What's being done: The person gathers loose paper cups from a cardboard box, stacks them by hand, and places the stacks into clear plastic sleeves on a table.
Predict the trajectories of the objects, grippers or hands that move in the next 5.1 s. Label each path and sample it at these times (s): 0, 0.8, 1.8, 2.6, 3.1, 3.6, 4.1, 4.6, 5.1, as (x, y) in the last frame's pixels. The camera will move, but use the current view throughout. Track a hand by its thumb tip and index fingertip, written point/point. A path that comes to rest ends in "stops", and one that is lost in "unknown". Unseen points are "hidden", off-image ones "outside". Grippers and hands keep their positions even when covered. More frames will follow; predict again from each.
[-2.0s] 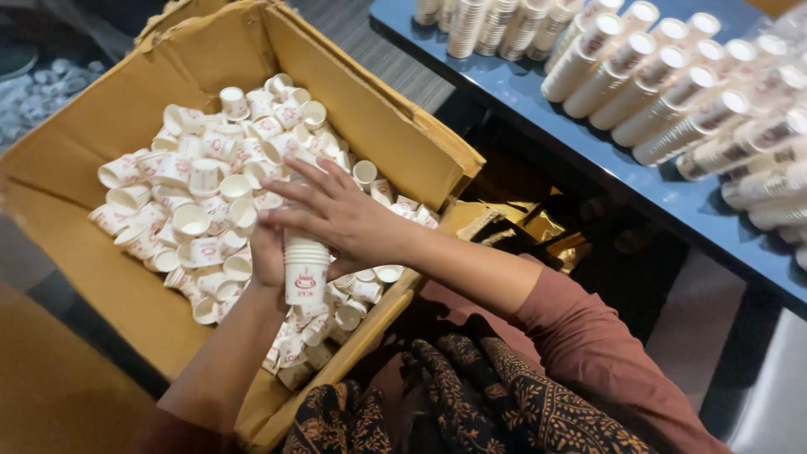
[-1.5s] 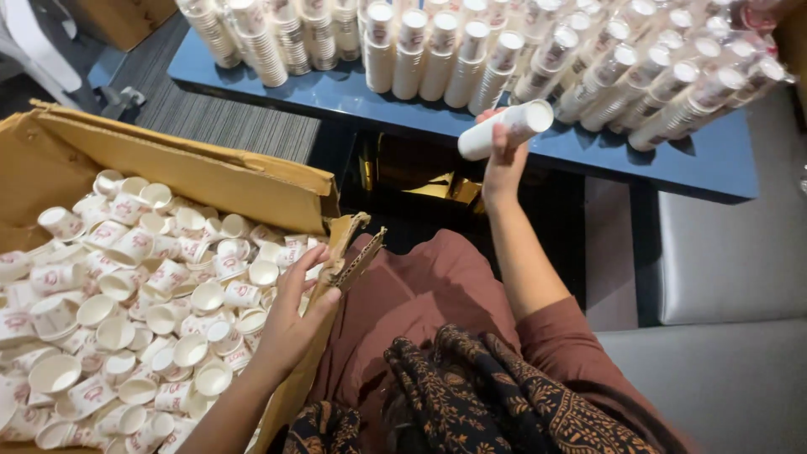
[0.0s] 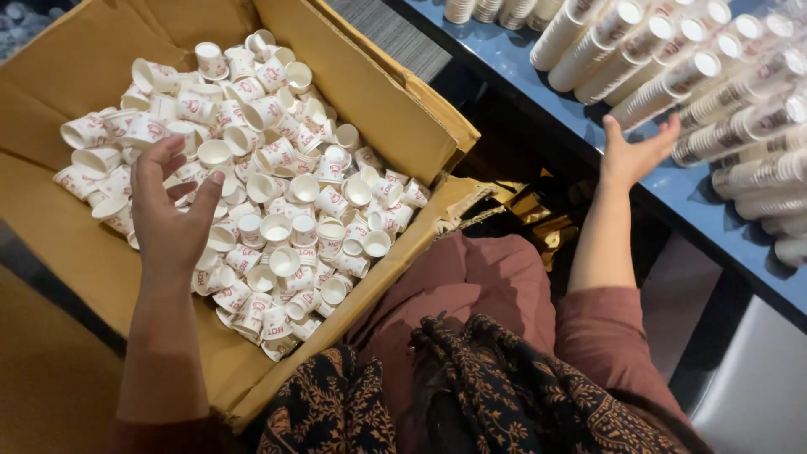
stack of nested white paper cups: hidden hidden hidden (244, 137) (228, 168) (210, 165) (218, 169) (211, 167) (226, 164)
left hand: (220, 181)/(181, 144) (142, 177)/(99, 154) (218, 172)/(202, 152) (258, 182)/(205, 133) (253, 177)/(214, 134) (245, 172)/(214, 152) (247, 174)/(218, 153) (245, 174)/(199, 122) (261, 165)/(228, 153)
right hand: (611, 120)/(679, 113) (276, 270)/(237, 235) (299, 189)/(281, 160) (247, 157)/(273, 143) (298, 174)/(297, 158) (246, 124)/(249, 118) (294, 170)/(288, 139) (245, 127)/(248, 133) (292, 157)/(301, 154)

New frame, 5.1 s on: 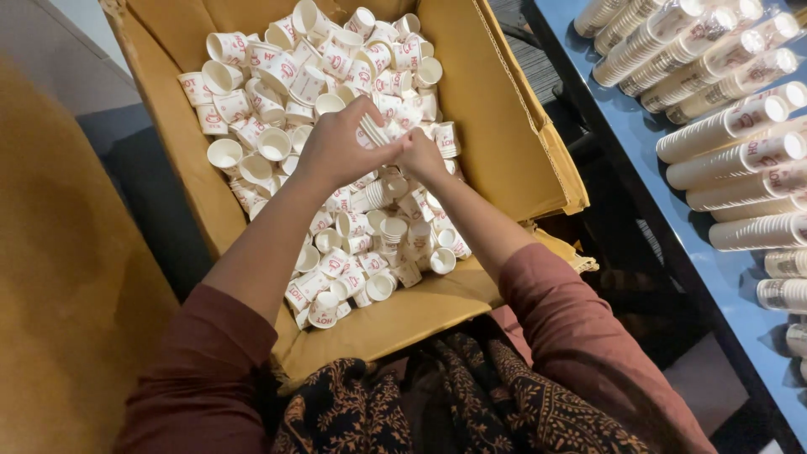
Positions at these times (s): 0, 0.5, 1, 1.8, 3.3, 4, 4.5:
left hand: (402, 146)/(373, 121) (396, 145)/(369, 123) (398, 144)/(370, 120) (398, 154)/(377, 105) (403, 138)/(370, 120) (395, 138)/(377, 104) (393, 131)/(367, 105)
right hand: (398, 139)/(406, 140) (394, 143)/(396, 136) (398, 157)/(404, 123) (387, 109)/(395, 76) (420, 151)/(415, 133) (401, 90)/(374, 93) (385, 159)/(398, 127)

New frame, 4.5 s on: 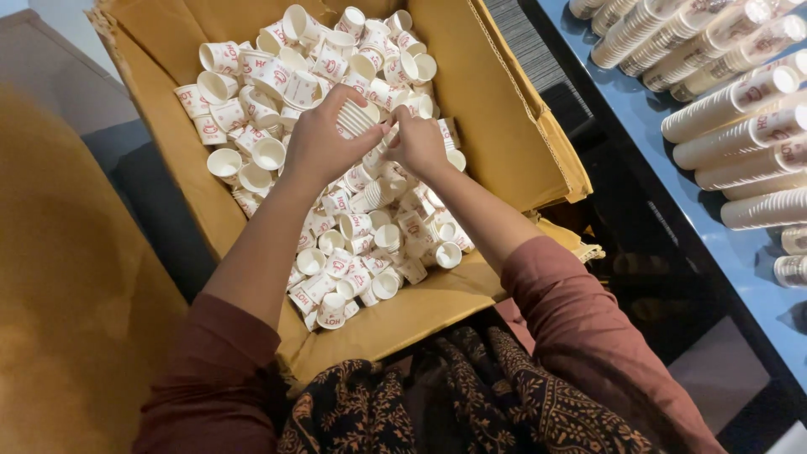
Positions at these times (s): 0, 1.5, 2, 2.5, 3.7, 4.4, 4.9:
stack of nested white paper cups: (353, 120) (356, 126) (359, 124) (361, 126) (359, 122) (329, 84) (354, 94)
left hand: (384, 131)/(356, 106) (388, 141)/(365, 74) (393, 140)/(364, 110) (392, 137)/(369, 112) (385, 142)/(365, 85) (359, 92)/(329, 48) (383, 107)/(357, 58)
right hand: (382, 158)/(392, 124) (410, 69)/(411, 49) (416, 103)/(428, 91) (447, 148)/(445, 145) (399, 109)/(408, 115) (323, 153)/(316, 131) (373, 109)/(369, 111)

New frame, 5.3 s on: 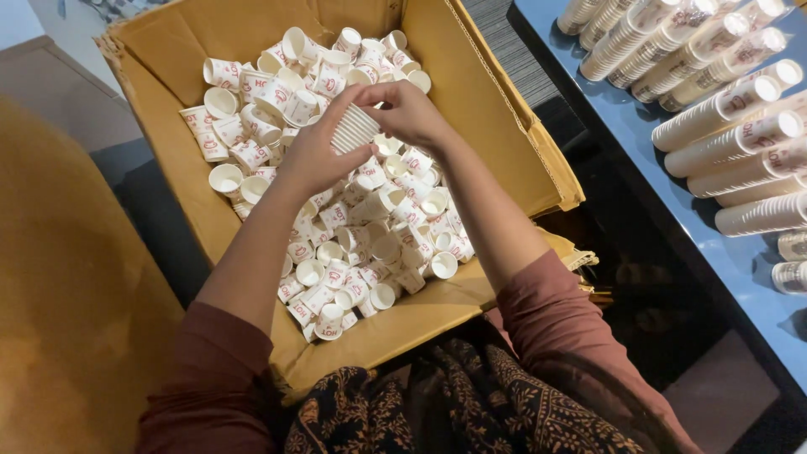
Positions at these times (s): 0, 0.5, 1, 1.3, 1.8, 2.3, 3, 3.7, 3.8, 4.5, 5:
stack of nested white paper cups: (353, 130) (369, 142) (370, 141) (357, 130) (352, 133) (358, 133) (358, 132) (358, 138) (354, 126) (359, 134) (363, 157)
left hand: (373, 151)/(356, 83) (390, 161)/(377, 110) (389, 162)/(379, 110) (379, 150)/(363, 99) (375, 148)/(353, 84) (380, 154)/(361, 94) (380, 159)/(363, 96) (378, 157)/(354, 90) (382, 150)/(363, 89) (372, 162)/(362, 102) (368, 190)/(374, 109)
right hand: (361, 113)/(351, 111) (333, 208)/(306, 185) (368, 182)/(344, 150) (377, 167)/(387, 151) (360, 87)/(348, 107) (383, 124)/(390, 132) (390, 75)/(366, 106) (352, 111)/(339, 96) (363, 85)/(345, 69) (410, 122)/(398, 119) (387, 140)/(369, 123)

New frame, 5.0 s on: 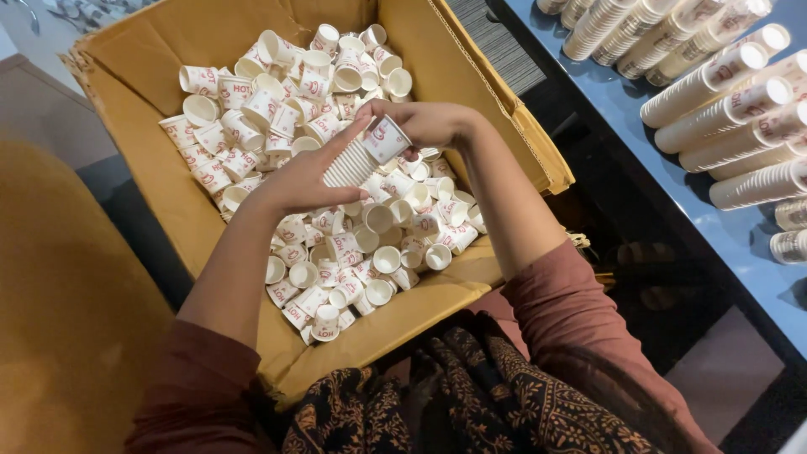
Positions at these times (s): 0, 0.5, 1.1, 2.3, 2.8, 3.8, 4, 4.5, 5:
stack of nested white paper cups: (353, 163) (333, 128) (341, 144) (343, 132) (343, 128) (356, 156) (352, 149) (341, 133) (347, 139)
left hand: (360, 196)/(361, 113) (357, 157)/(337, 88) (357, 175)/(336, 87) (358, 160)/(344, 92) (360, 155)/(337, 86) (359, 189)/(359, 121) (356, 181)/(354, 113) (357, 168)/(338, 95) (364, 166)/(345, 97)
right hand: (377, 143)/(357, 126) (385, 131)/(372, 116) (376, 82)/(367, 108) (372, 142)/(381, 131) (372, 168)/(367, 152) (358, 81)/(358, 51) (392, 147)/(380, 125) (358, 90)/(325, 96) (390, 134)/(393, 123)

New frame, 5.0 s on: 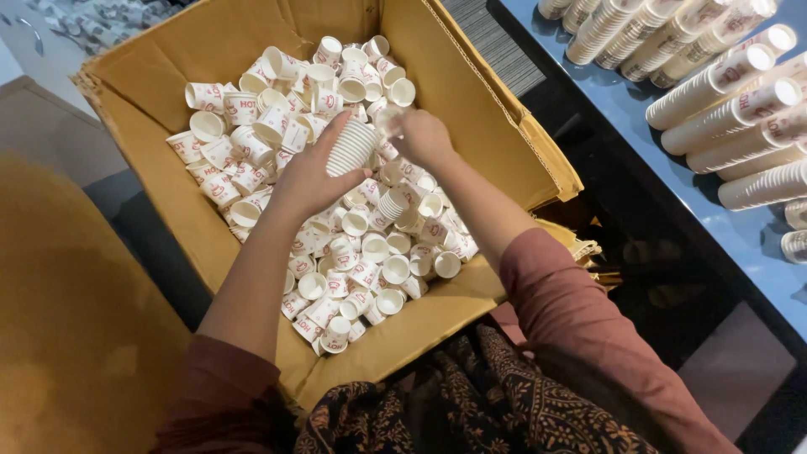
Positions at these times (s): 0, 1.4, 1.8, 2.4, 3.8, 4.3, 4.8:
stack of nested white paper cups: (351, 149) (341, 143) (328, 129) (317, 114) (327, 128) (355, 140) (354, 143)
left hand: (368, 175)/(348, 107) (356, 174)/(333, 107) (350, 159)/(320, 89) (341, 141)/(299, 70) (346, 159)/(310, 96) (373, 173)/(345, 97) (366, 173)/(347, 106)
right hand: (392, 142)/(395, 130) (391, 97)/(394, 92) (337, 92)/(317, 75) (374, 53)/(380, 56) (346, 75)/(326, 63) (343, 146)/(344, 129) (395, 62)/(396, 82)

